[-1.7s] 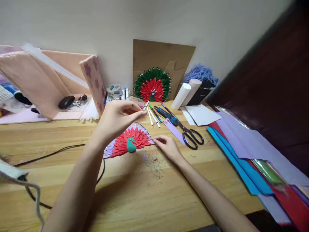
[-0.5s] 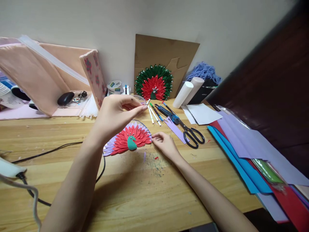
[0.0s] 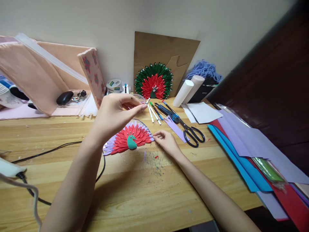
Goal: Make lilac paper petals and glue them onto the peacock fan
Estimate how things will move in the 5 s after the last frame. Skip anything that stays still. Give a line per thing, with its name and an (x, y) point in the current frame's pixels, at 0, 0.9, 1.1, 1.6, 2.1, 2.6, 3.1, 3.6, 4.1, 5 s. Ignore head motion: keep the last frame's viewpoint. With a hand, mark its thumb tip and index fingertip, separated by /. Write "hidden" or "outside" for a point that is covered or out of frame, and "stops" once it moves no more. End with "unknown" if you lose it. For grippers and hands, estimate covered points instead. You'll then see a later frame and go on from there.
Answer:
small lilac paper petal: (152, 136) (160, 129) (142, 132) (62, 154) (54, 163) (72, 164) (38, 170) outside outside outside
white hot glue gun: (9, 168) (9, 168) (9, 168) (9, 168) (9, 168) (9, 168) (9, 168) outside outside outside
left hand: (146, 105)/(144, 111) (142, 119)/(140, 127) (135, 125)/(142, 136) (59, 155)/(78, 149) (53, 157)/(66, 157) (73, 163)/(81, 167) (36, 174)/(44, 165) outside outside outside
right hand: (153, 137)/(153, 137) (165, 130)/(166, 129) (147, 138)/(142, 137) (72, 166)/(59, 171) (63, 165)/(56, 165) (57, 164)/(70, 163) (34, 164)/(46, 164) outside/(5, 173) outside/(9, 188) (3, 203)/(9, 196)

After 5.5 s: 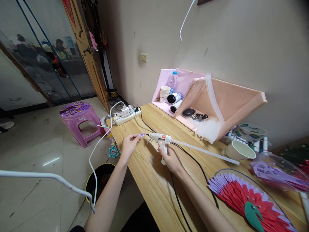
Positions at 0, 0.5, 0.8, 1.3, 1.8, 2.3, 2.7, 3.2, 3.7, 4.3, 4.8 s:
red and lilac peacock fan: (249, 204) (249, 204) (249, 204) (249, 204) (249, 204) (249, 204) (259, 202) (243, 193) (246, 194) stops
small lilac paper petal: (141, 136) (142, 143) (143, 142) (221, 183) outside outside outside outside outside outside outside
white hot glue gun: (162, 141) (155, 121) (152, 117) (152, 120) stops
left hand: (142, 135)/(142, 137) (140, 144)/(139, 143) (141, 144)/(141, 143) (226, 183)/(219, 187) outside outside (264, 194)/(256, 190) (230, 164)/(220, 162) (237, 173)/(227, 170) stops
right hand: (160, 147)/(158, 148) (152, 125)/(152, 125) (149, 122)/(152, 121) (232, 176)/(220, 171) unknown

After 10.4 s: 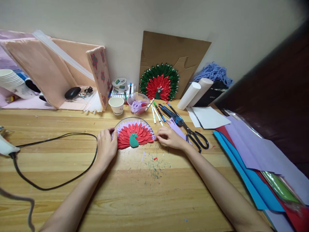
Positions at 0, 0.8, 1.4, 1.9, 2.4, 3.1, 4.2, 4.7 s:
red and lilac peacock fan: (134, 134) (133, 134) (134, 134) (135, 134) (133, 135) (132, 138) (140, 137) (138, 138)
left hand: (116, 131)/(114, 130) (120, 132)/(113, 129) (130, 144)/(116, 128) (130, 144)/(116, 129) (108, 127)/(110, 130) (111, 130)/(113, 134) (118, 130)/(121, 132) (116, 128)/(118, 128)
right hand: (158, 137)/(157, 141) (157, 141)/(157, 142) (157, 141)/(157, 142) (158, 139)/(157, 140) (160, 128)/(156, 129) (158, 128)/(154, 130) unknown

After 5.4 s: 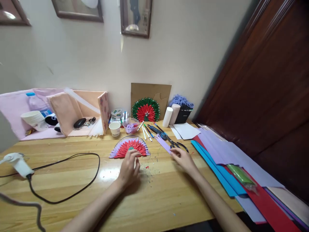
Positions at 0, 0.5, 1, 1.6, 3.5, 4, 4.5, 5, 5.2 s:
lilac paper strip: (164, 144) (159, 138) (132, 123) (132, 125) (137, 119) stops
lilac crepe paper sheet: (217, 147) (217, 147) (217, 147) (217, 147) (194, 117) (165, 135) (168, 133) (167, 139) (167, 140)
left hand: (137, 159)/(141, 154) (141, 165)/(147, 161) (143, 169)/(149, 164) (142, 167)/(148, 163) (187, 138)/(184, 135) (168, 133)/(166, 137) (158, 128)/(157, 134) (158, 131)/(156, 136) (163, 138)/(159, 137)
right hand: (171, 154)/(169, 153) (160, 140)/(160, 142) (135, 120)/(135, 121) (133, 126)/(134, 125) (212, 130)/(200, 132) (168, 137)/(168, 133) (178, 135)/(177, 134) (180, 137)/(182, 136) (181, 136)/(183, 135)

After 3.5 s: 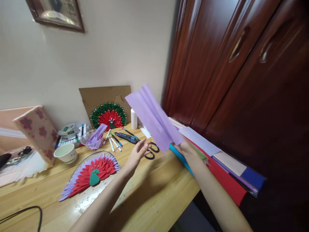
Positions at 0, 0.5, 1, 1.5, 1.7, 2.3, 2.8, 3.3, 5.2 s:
lilac crepe paper sheet: (154, 118) (130, 144) (133, 139) (134, 145) (135, 147) (139, 148) (139, 142) (138, 143) (119, 149)
red crepe paper: (225, 180) (225, 180) (225, 180) (225, 180) (225, 180) (225, 180) (180, 136) (184, 146) (177, 154)
green crepe paper in plastic wrap: (199, 153) (199, 153) (199, 153) (199, 153) (199, 153) (179, 136) (187, 127) (180, 133) (177, 146)
left hand: (148, 143)/(148, 139) (132, 142)/(132, 146) (122, 139)/(122, 146) (123, 141)/(123, 148) (130, 148)/(127, 147) (135, 148)/(131, 144) (151, 155)/(150, 149) (152, 156)/(152, 152) (124, 148)/(123, 146)
right hand: (168, 128)/(161, 131) (132, 147)/(133, 141) (143, 140)/(144, 138) (147, 140)/(149, 138) (147, 139)/(150, 137) (182, 144)/(186, 141) (194, 137)/(195, 135) (188, 141)/(189, 139) unknown

